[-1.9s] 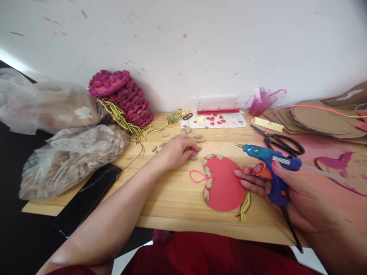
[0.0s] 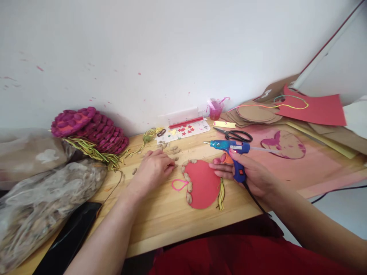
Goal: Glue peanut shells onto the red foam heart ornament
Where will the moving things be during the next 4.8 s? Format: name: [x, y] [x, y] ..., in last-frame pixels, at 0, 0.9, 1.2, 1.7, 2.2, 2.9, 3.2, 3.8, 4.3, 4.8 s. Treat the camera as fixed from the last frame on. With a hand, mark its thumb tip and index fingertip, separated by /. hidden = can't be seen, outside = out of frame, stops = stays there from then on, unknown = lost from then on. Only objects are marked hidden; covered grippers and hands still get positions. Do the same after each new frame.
blue hot glue gun: [234, 148] [228, 159] [220, 158] [219, 160] [220, 160] [221, 160] [221, 160] [220, 161] [222, 170] [218, 173]
left hand: [172, 165]/[173, 168] [171, 158]/[173, 157] [171, 157]/[173, 156] [172, 158]/[174, 156] [172, 159]/[174, 155] [171, 159]/[174, 157] [171, 159]/[173, 155] [172, 160]/[174, 157] [170, 156]/[171, 155] [171, 157]/[172, 154]
right hand: [228, 150]/[224, 155] [217, 171]/[219, 193] [210, 169]/[215, 195] [209, 170]/[216, 193] [208, 171]/[216, 190] [211, 170]/[217, 192] [211, 171]/[217, 193] [209, 170]/[214, 189] [212, 183]/[213, 197] [209, 187]/[207, 196]

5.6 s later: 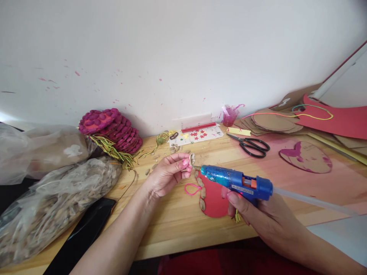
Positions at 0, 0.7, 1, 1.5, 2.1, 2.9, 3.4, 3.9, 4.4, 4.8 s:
blue hot glue gun: [238, 182] [239, 181] [239, 181] [259, 164] [259, 158] stops
peanut shell: [192, 159] [191, 159] [192, 159] [195, 162] [221, 167] stops
left hand: [189, 162]/[189, 159] [190, 163]/[189, 160] [190, 162]/[189, 161] [194, 164]/[192, 160] [216, 168]/[219, 169] [214, 169]/[219, 169] [215, 169]/[219, 169] [210, 165]/[218, 161] [214, 165]/[219, 165] [213, 166]/[218, 167]
right hand: [229, 194]/[234, 215] [231, 195]/[234, 212] [230, 195]/[234, 211] [251, 168]/[243, 176] [255, 158]/[246, 166] [255, 160]/[244, 167] stops

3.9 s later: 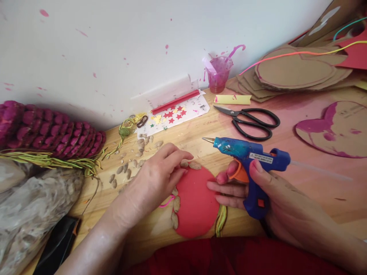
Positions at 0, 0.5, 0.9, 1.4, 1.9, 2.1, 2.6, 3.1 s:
left hand: [183, 166]/[194, 160] [189, 165]/[197, 164] [189, 165]/[197, 165] [190, 166]/[197, 167] [190, 165]/[195, 168] [190, 166]/[195, 169] [173, 179]/[193, 165] [191, 191]/[202, 171]
right hand: [247, 161]/[230, 170] [247, 160]/[229, 169] [247, 160]/[230, 170] [247, 160]/[229, 169] [244, 159]/[227, 171] [243, 159]/[229, 171] [245, 163]/[234, 177] [245, 166]/[236, 178]

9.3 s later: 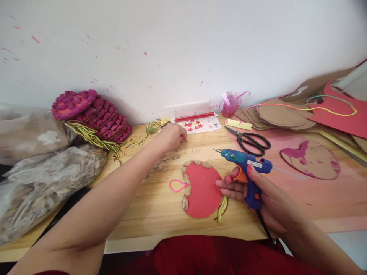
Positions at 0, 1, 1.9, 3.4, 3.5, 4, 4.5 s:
blue hot glue gun: [250, 163] [252, 162] [251, 161] [260, 204] [260, 203] [259, 204] [256, 201]
left hand: [180, 138]/[184, 141] [183, 138]/[184, 141] [180, 140]/[182, 143] [195, 175]/[194, 171] stops
right hand: [244, 165]/[236, 175] [245, 166]/[238, 175] [244, 166]/[238, 175] [243, 217]/[239, 226] [243, 215]/[238, 225] [244, 216]/[240, 231] [240, 215]/[243, 236]

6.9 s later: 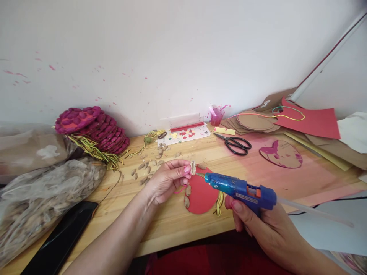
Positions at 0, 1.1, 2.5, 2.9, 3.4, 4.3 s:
blue hot glue gun: [242, 190] [239, 190] [241, 189] [240, 188] [246, 172] [245, 165]
left hand: [192, 169]/[191, 167] [192, 168]/[190, 167] [192, 169]/[190, 168] [193, 169]/[191, 169] [192, 166]/[190, 166] [209, 175]/[215, 170]
right hand: [233, 201]/[237, 224] [229, 203]/[238, 227] [232, 201]/[239, 227] [230, 198]/[239, 224] [239, 178]/[234, 189] [242, 166]/[234, 178]

